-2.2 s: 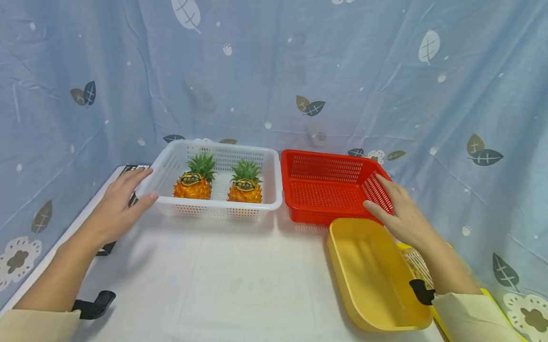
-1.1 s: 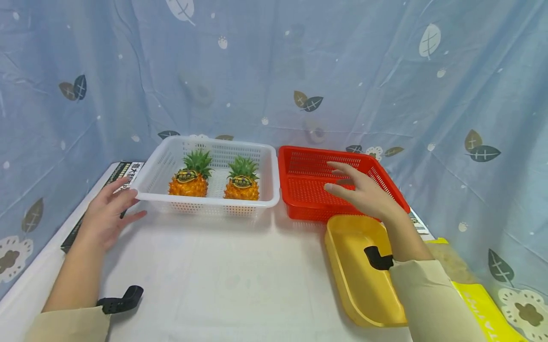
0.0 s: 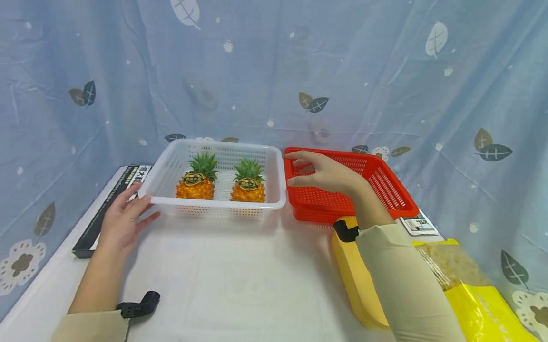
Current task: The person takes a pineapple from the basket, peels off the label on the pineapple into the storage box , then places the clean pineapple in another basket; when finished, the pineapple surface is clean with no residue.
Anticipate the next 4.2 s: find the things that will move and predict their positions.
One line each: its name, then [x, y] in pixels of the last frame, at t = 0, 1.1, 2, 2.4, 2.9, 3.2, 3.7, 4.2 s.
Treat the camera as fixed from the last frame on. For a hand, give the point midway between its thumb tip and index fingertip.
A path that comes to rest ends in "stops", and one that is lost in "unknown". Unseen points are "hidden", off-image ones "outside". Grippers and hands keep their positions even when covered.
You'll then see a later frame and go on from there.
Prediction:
right hand: [289, 170] [249, 170] [242, 183] [244, 187] stops

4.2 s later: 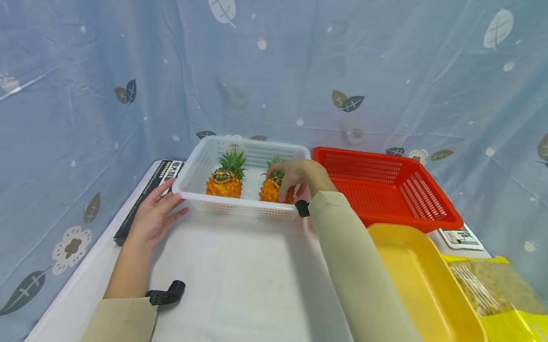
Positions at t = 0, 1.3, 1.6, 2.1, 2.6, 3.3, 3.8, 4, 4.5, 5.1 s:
small orange pineapple: [274, 187] [282, 176] [285, 178] [293, 178] [295, 192] [303, 222] [309, 252] [309, 268] [306, 292] [303, 292]
round black and gold label: [277, 179] [289, 165] [294, 167] [304, 168] [309, 184] [321, 217] [328, 253] [329, 268] [323, 289] [314, 287]
right hand: [273, 190] [282, 174] [285, 175] [296, 176] [299, 194] [310, 228] [315, 265] [316, 282] [310, 307] [307, 305]

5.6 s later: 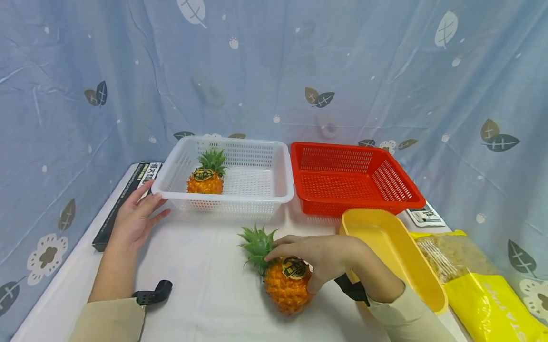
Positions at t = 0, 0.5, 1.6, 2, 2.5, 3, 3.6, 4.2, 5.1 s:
small orange pineapple: [283, 278] [280, 280] [279, 278] [276, 273] [275, 268] [276, 262] [278, 258] [281, 261] [281, 262]
round black and gold label: [294, 268] [290, 275] [290, 275] [287, 267] [285, 258] [283, 251] stops
left hand: [156, 186] [157, 186] [161, 165] [226, 201] [264, 240] [273, 257] stops
right hand: [289, 280] [278, 276] [286, 286] [286, 278] [285, 269] [286, 259] [288, 255] [291, 242] [293, 246]

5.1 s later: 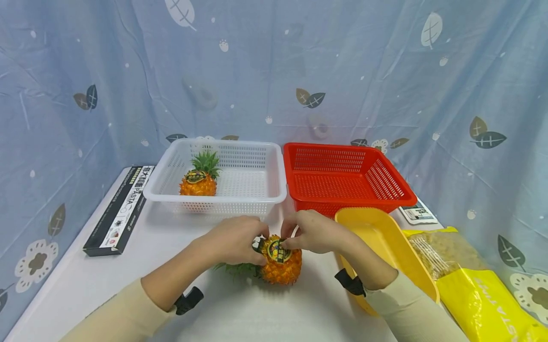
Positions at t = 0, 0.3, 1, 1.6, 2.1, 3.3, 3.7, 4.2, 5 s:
round black and gold label: [278, 251] [278, 254] [279, 251] [279, 251] [281, 251] [310, 248] [322, 242] [346, 237] [358, 235]
right hand: [285, 246] [287, 246] [286, 243] [287, 243] [289, 244] [319, 241] [333, 235] [354, 230] [362, 229]

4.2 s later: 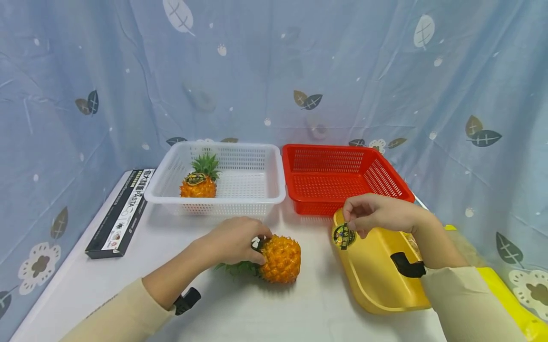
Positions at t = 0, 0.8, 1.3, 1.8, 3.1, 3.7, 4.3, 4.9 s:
round black and gold label: [344, 236] [361, 234] [355, 237] [351, 238] stops
right hand: [352, 229] [360, 228] [356, 233] [353, 234] [352, 234] [354, 233] [353, 231] [341, 232]

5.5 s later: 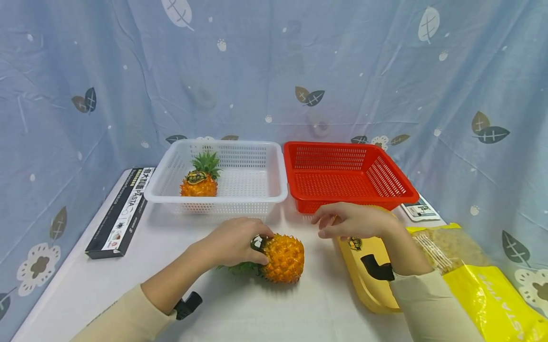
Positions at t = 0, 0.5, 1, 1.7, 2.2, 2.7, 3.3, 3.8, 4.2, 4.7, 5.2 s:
left hand: [272, 251] [272, 252] [272, 251] [271, 251] [270, 252] [269, 251] [267, 249] [266, 240] [267, 242] [267, 241] [262, 234]
right hand: [318, 233] [299, 239] [286, 245] [283, 258] [282, 256] [280, 256] [282, 256] [283, 255] [279, 257] [280, 255] [284, 253]

